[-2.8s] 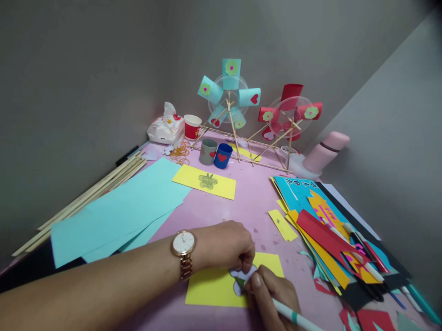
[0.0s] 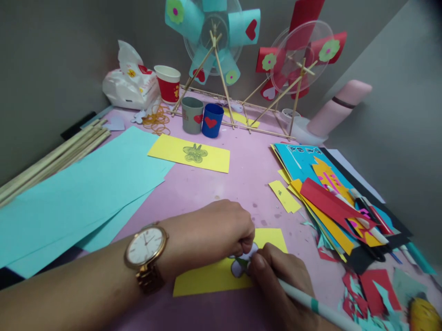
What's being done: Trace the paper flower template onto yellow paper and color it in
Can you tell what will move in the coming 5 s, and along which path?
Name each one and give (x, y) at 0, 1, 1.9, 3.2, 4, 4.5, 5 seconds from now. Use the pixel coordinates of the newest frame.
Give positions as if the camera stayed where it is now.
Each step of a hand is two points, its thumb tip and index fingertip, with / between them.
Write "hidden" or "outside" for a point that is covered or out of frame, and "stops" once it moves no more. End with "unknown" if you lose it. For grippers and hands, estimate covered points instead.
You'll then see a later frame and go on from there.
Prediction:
white marker with green band: (297, 295) (296, 298) (298, 298) (295, 304) (299, 302) (302, 309) (304, 309)
left hand: (239, 246)/(241, 258) (237, 251)/(246, 255) (240, 251)/(245, 256) (239, 251)/(246, 259) (241, 256)/(247, 258) (240, 263)/(247, 255) (240, 263)/(247, 255)
right hand: (254, 258)/(257, 288) (256, 261)/(266, 291) (256, 262)/(264, 291) (250, 270)/(267, 300) (253, 272)/(268, 302) (254, 275)/(276, 306) (255, 276)/(277, 304)

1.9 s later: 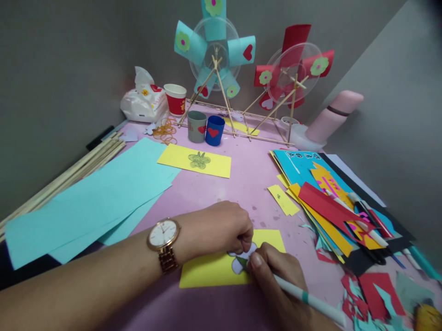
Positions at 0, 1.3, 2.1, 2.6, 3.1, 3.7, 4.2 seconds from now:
white marker with green band: (291, 289) (288, 294) (291, 292) (293, 298) (295, 298) (298, 296) (298, 290)
left hand: (240, 250)/(244, 254) (239, 249)/(246, 256) (240, 254)/(246, 255) (240, 260)/(247, 253) stops
right hand: (254, 257)/(261, 283) (248, 263)/(263, 292) (250, 266)/(264, 293) (251, 268)/(270, 295) (253, 269)/(272, 294) (257, 269)/(275, 296) (259, 262)/(274, 291)

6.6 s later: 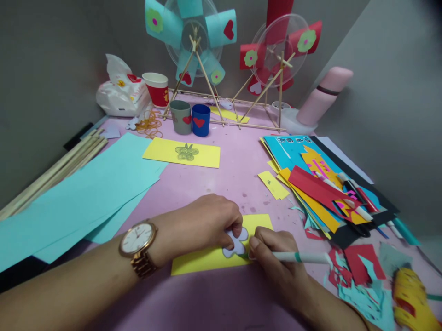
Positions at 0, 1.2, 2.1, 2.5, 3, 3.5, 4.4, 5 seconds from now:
white marker with green band: (287, 257) (289, 279) (289, 279) (291, 277) (294, 272) (294, 269) (288, 266) (284, 264)
left hand: (228, 247)/(236, 240) (231, 240)/(234, 239) (232, 241)/(234, 241) (232, 240)/(234, 241) (232, 240)/(235, 240) (232, 239)/(235, 238) stops
right hand: (253, 239)/(264, 265) (256, 264)/(261, 275) (259, 264)/(264, 278) (259, 266)/(267, 278) (260, 259)/(267, 269) (261, 255)/(266, 266) (259, 248)/(261, 259) (256, 249)/(259, 258)

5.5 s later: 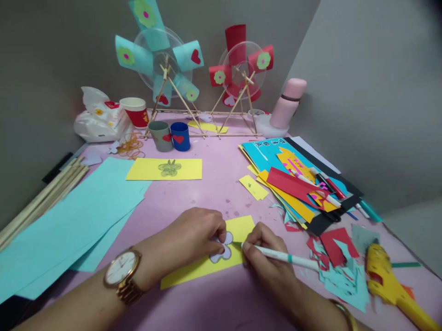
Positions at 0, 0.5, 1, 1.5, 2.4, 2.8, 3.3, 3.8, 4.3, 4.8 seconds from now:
white marker with green band: (276, 255) (274, 242) (274, 246) (278, 256) (240, 246) (239, 246) (239, 244) (240, 242) (242, 241) (243, 239)
pale lilac paper flower template: (222, 247) (201, 216) (178, 208) stops
left hand: (218, 245)/(221, 244) (191, 224)/(201, 225) (171, 207)/(168, 208) (192, 264)/(199, 246) (198, 268)/(203, 242) stops
right hand: (244, 244)/(250, 253) (251, 223)/(245, 231) (252, 231)/(247, 236) (244, 234)/(248, 257) (208, 239)/(229, 256) (207, 238)/(228, 254) (207, 239)/(228, 254) (209, 236)/(229, 253) (212, 235)/(228, 255) (215, 232)/(229, 253)

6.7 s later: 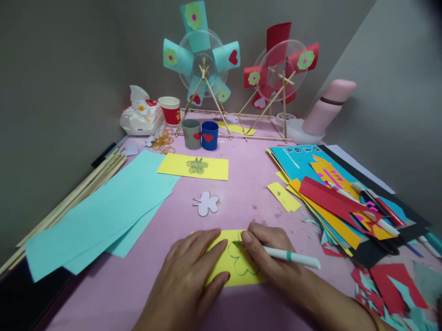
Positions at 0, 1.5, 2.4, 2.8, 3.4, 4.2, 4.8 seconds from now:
white marker with green band: (277, 254) (274, 257) (274, 258) (283, 253) (286, 248) (283, 244) (282, 244)
right hand: (242, 234)/(262, 257) (237, 240)/(258, 262) (237, 243)/(259, 266) (245, 236)/(262, 262) (251, 226)/(261, 252) (251, 225)/(260, 250) (249, 224)/(261, 248)

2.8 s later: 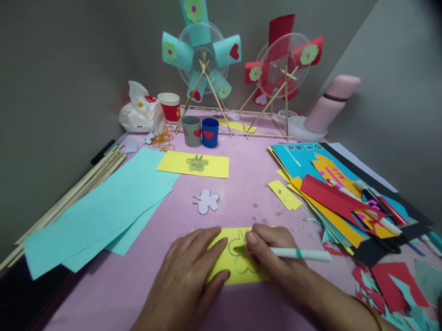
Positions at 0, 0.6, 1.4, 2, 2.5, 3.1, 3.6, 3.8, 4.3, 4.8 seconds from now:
white marker with green band: (283, 252) (286, 246) (284, 243) (283, 242) (295, 237) (294, 227) (282, 230) (282, 236) (281, 240) (279, 241)
left hand: (222, 269)/(229, 243) (221, 268)/(229, 242) (220, 268)/(231, 242) (221, 269)/(230, 242) (221, 270)/(231, 242) (219, 266)/(230, 240) (216, 262)/(233, 239) (216, 262)/(230, 237) stops
right hand: (245, 235)/(262, 260) (251, 224)/(261, 251) (251, 223)/(261, 249) (249, 222)/(261, 247) (262, 214)/(265, 241) (267, 203)/(268, 231) (251, 219)/(259, 233) (252, 220)/(261, 243) (248, 223)/(258, 245) (246, 224)/(258, 245)

